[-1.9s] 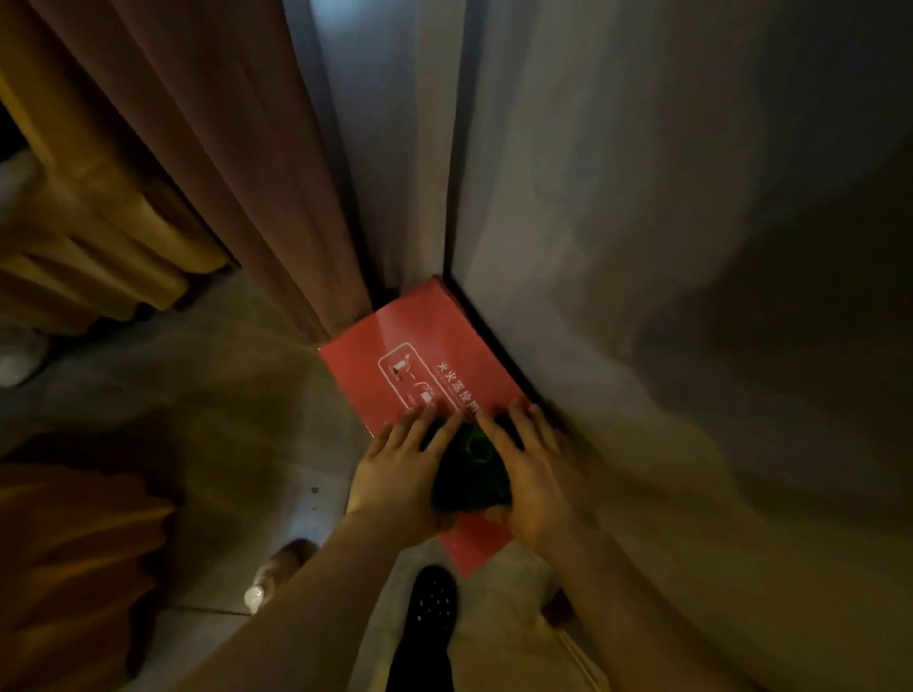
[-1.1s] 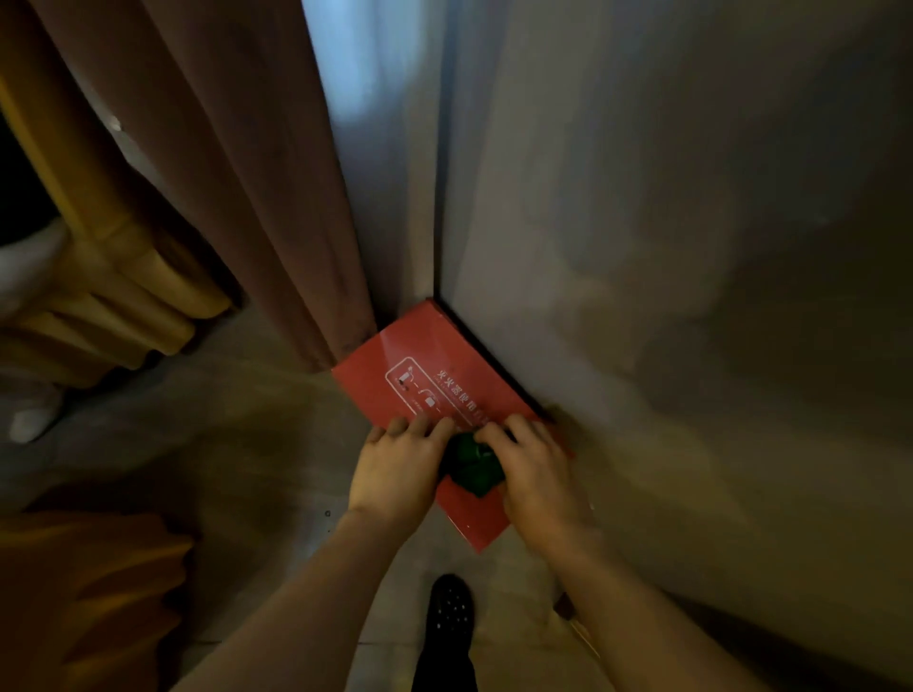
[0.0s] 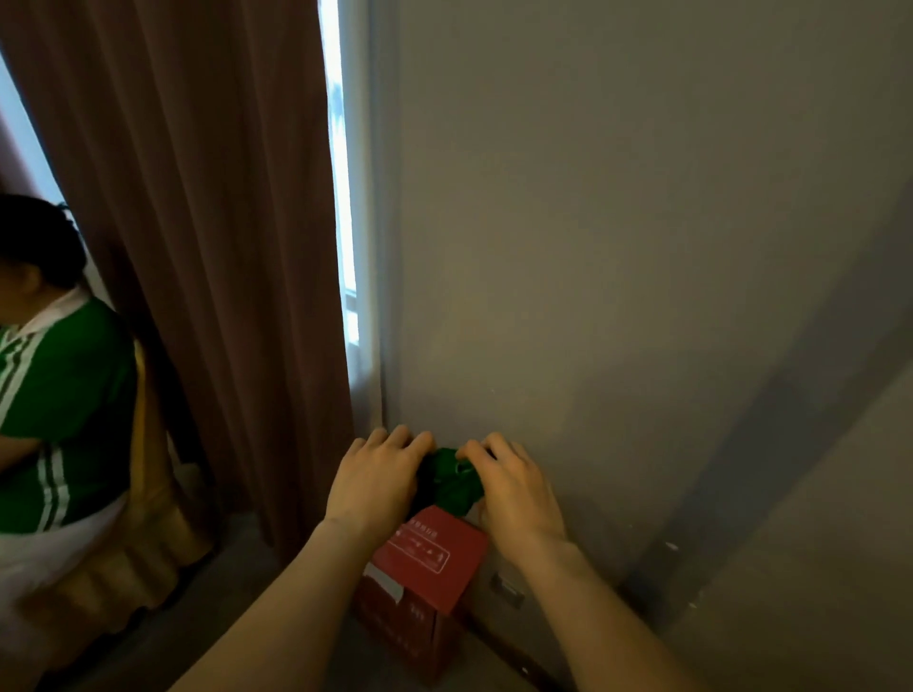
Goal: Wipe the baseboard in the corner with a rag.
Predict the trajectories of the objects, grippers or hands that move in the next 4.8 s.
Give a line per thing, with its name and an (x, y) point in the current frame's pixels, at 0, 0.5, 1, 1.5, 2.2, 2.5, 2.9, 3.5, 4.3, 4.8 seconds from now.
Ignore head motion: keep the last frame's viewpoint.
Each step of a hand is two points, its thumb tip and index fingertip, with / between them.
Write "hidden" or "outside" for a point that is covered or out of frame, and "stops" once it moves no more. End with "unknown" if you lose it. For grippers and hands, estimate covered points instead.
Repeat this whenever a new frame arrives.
green rag: (449, 481) (563, 493) (661, 559) (593, 589) outside outside outside outside outside outside
left hand: (418, 468)/(429, 445) (534, 482)/(542, 453) (637, 550)/(637, 518) (570, 581)/(577, 552) (528, 685)/(535, 664) outside outside outside/(513, 688) outside outside/(502, 676)
right hand: (487, 494)/(461, 456) (602, 512)/(579, 467) (705, 581)/(679, 535) (619, 614)/(604, 569) outside/(549, 683) outside outside outside outside outside/(527, 684)

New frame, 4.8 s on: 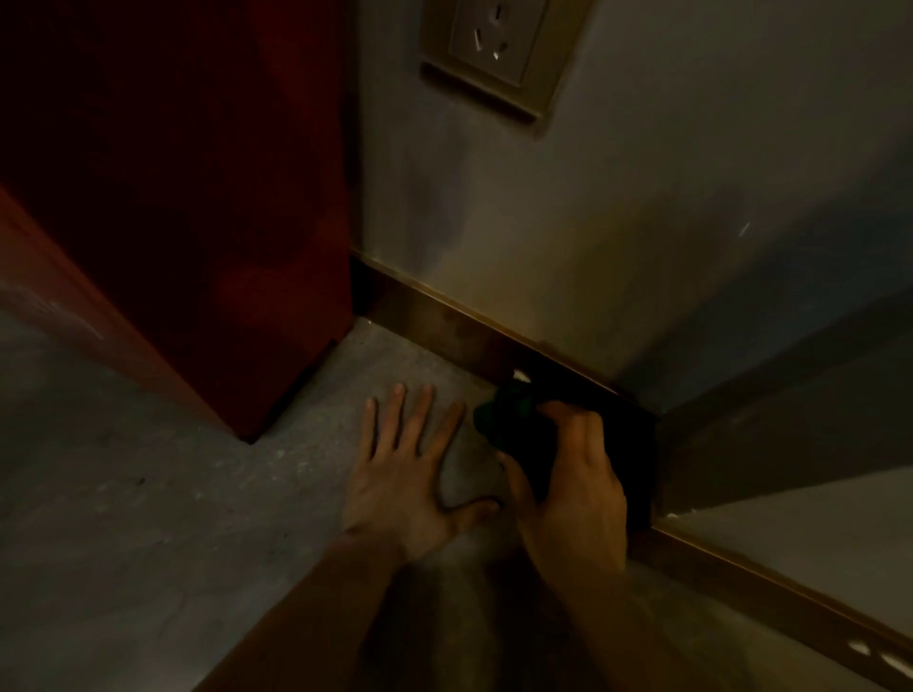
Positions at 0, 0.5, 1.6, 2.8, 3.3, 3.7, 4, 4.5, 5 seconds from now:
green rag: (519, 425) (477, 378) (500, 383) (490, 371) (453, 414) (461, 447) (454, 468) (448, 488) (528, 519)
left hand: (497, 499)/(458, 400) (496, 500)/(456, 404) (496, 494)/(459, 397) (495, 500)/(457, 404) (472, 463)/(419, 356) (446, 475)/(454, 403) (442, 493)/(452, 432) (436, 508)/(449, 435) (513, 541)/(533, 475)
right hand: (500, 454)/(539, 400) (493, 433)/(484, 372) (529, 432)/(516, 393) (495, 409)/(501, 368) (460, 446)/(474, 392) (456, 484)/(478, 396) (459, 504)/(465, 436) (467, 519)/(458, 449) (542, 552)/(547, 483)

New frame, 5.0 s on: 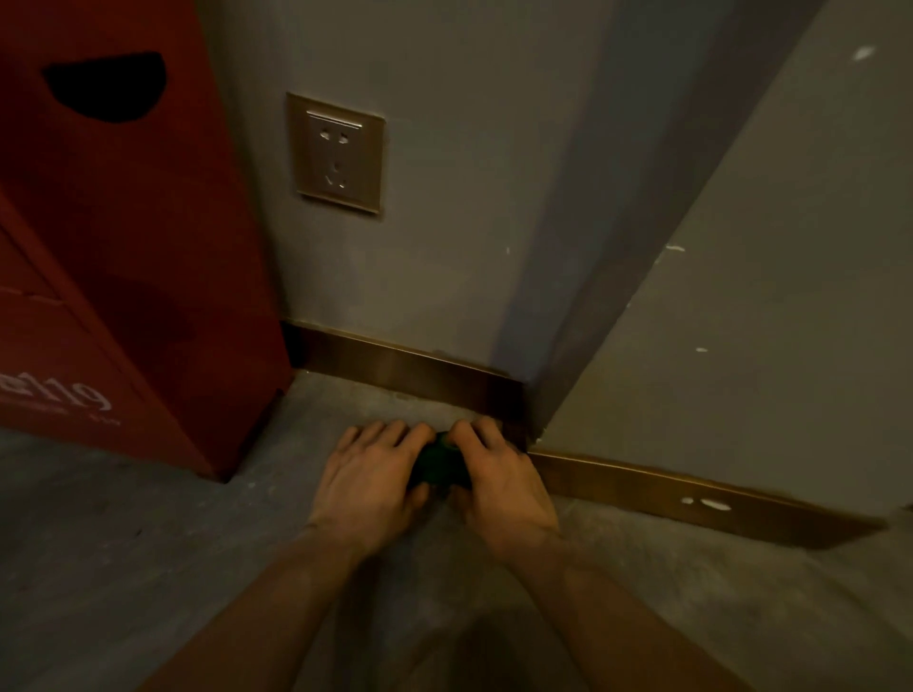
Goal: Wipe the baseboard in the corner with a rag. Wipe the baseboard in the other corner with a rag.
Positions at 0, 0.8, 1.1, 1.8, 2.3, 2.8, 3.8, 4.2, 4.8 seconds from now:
green rag: (439, 464) (594, 538) (651, 565) (699, 562) (676, 558) (668, 532) (708, 532) (733, 535) (739, 539)
left hand: (433, 481)/(436, 434) (581, 551)/(587, 502) (636, 570)/(637, 528) (684, 581)/(681, 542) (692, 643)/(647, 517) (685, 637)/(625, 530) stops
right hand: (455, 484)/(445, 435) (603, 558)/(604, 508) (650, 578)/(659, 531) (663, 555)/(709, 527) (685, 587)/(685, 531) (691, 580)/(659, 509) (739, 570)/(719, 521) (755, 571)/(755, 523) (764, 569)/(772, 522)

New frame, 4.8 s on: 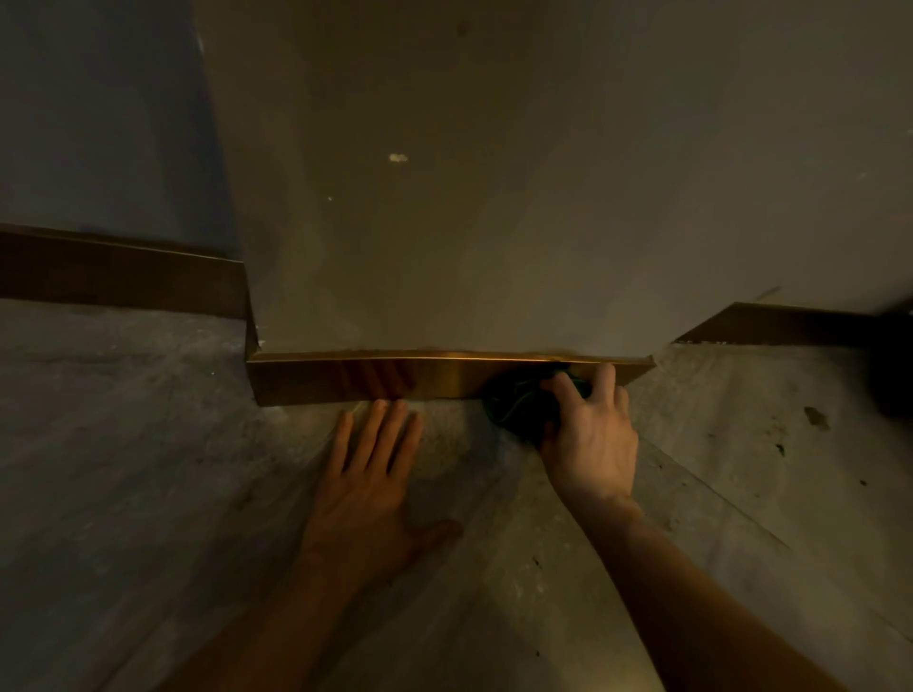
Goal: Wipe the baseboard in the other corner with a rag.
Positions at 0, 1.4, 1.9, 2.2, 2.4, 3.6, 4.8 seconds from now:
green rag: (525, 405) (558, 490) (508, 494) (513, 481) (529, 478) outside (726, 368)
left hand: (461, 521)/(415, 419) (464, 530)/(426, 415) (514, 548)/(514, 418) (487, 502)/(505, 426) (485, 485)/(529, 421) outside (715, 380)/(706, 333)
right hand: (547, 429)/(554, 382) (575, 488)/(592, 452) (497, 486)/(514, 441) (505, 511)/(530, 425) (512, 531)/(544, 442) outside (736, 370)/(749, 354)

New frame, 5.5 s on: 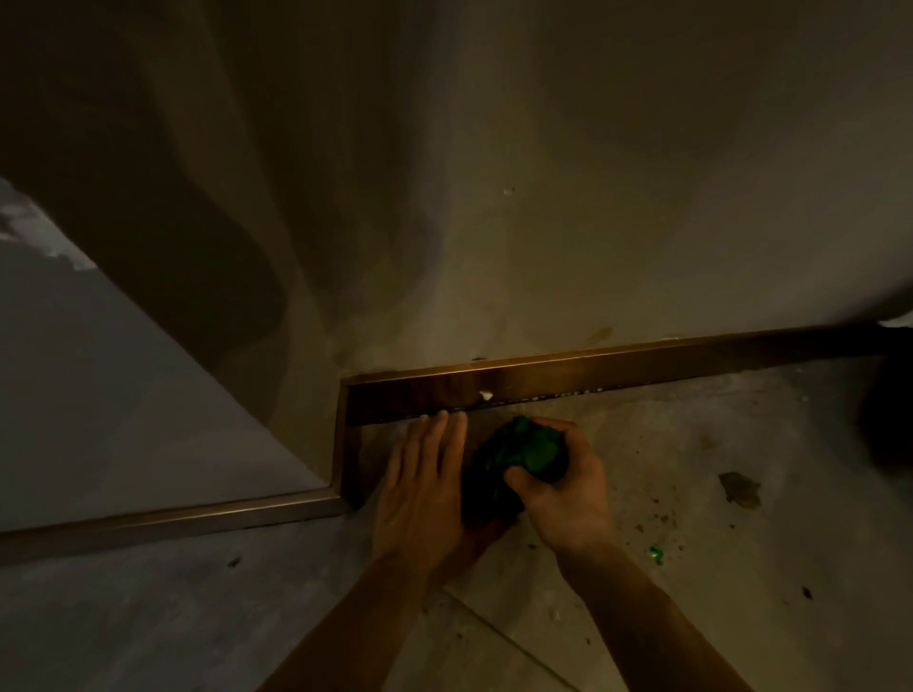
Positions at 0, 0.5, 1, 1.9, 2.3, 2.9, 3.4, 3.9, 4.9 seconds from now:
green rag: (514, 459) (497, 453) (469, 409) (486, 400) (509, 404) (577, 411) (586, 457) (558, 497) (570, 522)
left hand: (518, 508)/(457, 410) (506, 504)/(449, 425) (504, 501)/(452, 425) (508, 506)/(444, 425) (506, 505)/(444, 423) (507, 505)/(443, 422) (527, 515)/(461, 412) (525, 515)/(526, 444) (507, 519)/(512, 468)
right hand: (506, 470)/(529, 421) (496, 481)/(496, 414) (457, 451)/(441, 408) (475, 430)/(465, 399) (527, 426)/(517, 392) (580, 427)/(600, 381) (588, 448)/(614, 418) (553, 505)/(566, 471) (634, 553)/(638, 507)

